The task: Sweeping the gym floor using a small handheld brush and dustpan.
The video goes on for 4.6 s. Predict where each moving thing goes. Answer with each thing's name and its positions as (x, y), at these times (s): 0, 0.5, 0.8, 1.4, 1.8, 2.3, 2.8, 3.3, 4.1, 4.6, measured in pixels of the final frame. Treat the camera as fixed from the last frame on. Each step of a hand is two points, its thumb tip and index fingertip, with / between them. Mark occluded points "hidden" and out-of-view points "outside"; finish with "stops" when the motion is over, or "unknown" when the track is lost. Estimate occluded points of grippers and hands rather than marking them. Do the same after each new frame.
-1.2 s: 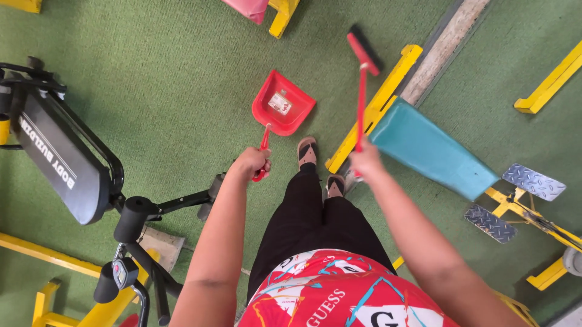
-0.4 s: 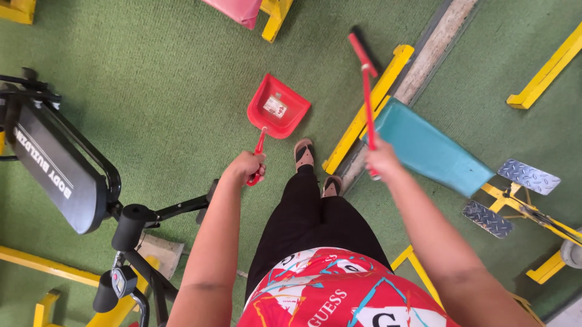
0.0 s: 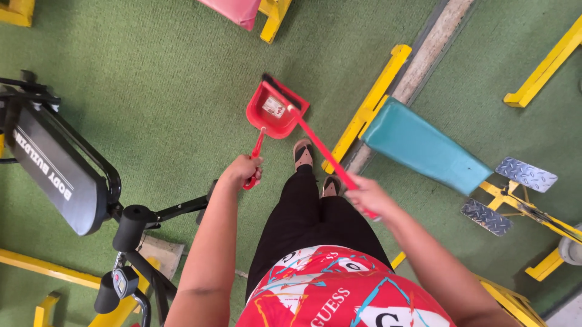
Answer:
red long-handled dustpan: (275, 112) (274, 116) (272, 117) (272, 119) (272, 123) (263, 89) (261, 74) (261, 68) (259, 69) (252, 77)
red brush with black bristles: (309, 134) (374, 83) (305, 145) (314, 133) (329, 119) (358, 11) (302, 94) outside (349, 23) (305, 80)
left hand: (262, 158)/(260, 167) (259, 167)/(255, 175) (259, 163)/(255, 169) (259, 167)/(256, 173) (250, 169)/(247, 174) (253, 140)/(252, 146) (254, 121)/(252, 129) (255, 125)/(255, 130) (255, 122)/(255, 128) (256, 128)/(256, 133)
right hand: (348, 196)/(345, 170) (370, 152)/(377, 132) (337, 209)/(339, 183) (322, 197)/(328, 172) (358, 186)/(363, 159) (380, 71)/(381, 51) (350, 145)/(343, 119) (396, 48)/(395, 37) (390, 77)/(384, 60) (348, 115)/(343, 93)

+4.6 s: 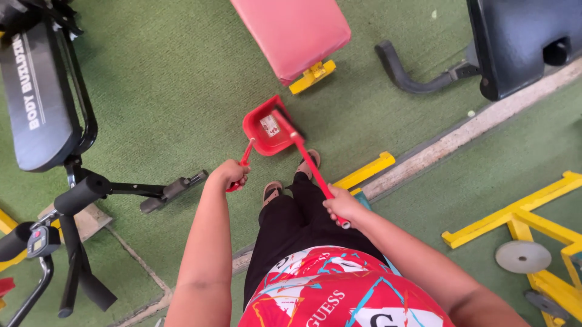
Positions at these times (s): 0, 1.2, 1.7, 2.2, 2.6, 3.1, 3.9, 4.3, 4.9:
red long-handled dustpan: (269, 129) (197, 127) (190, 123) (187, 120) (174, 126) (161, 113) (163, 108) (163, 110) (164, 125)
red brush with black bristles: (307, 158) (217, 50) (216, 122) (210, 99) (172, 120) (119, 34) (158, 65) (149, 46) (127, 58)
left hand: (249, 169)/(247, 173) (209, 165)/(208, 172) (205, 161)/(207, 166) (205, 159)/(207, 165) (188, 175)/(189, 178) (190, 148)/(195, 151) (198, 134)/(200, 135) (199, 131)/(203, 134) (215, 163)/(219, 162)
right hand: (325, 204)/(330, 182) (242, 93)/(244, 71) (262, 159)/(261, 140) (236, 148)/(240, 128) (219, 154)/(218, 131) (160, 49)/(153, 31) (200, 49)/(199, 47) (198, 57)/(190, 48) (167, 41)/(157, 37)

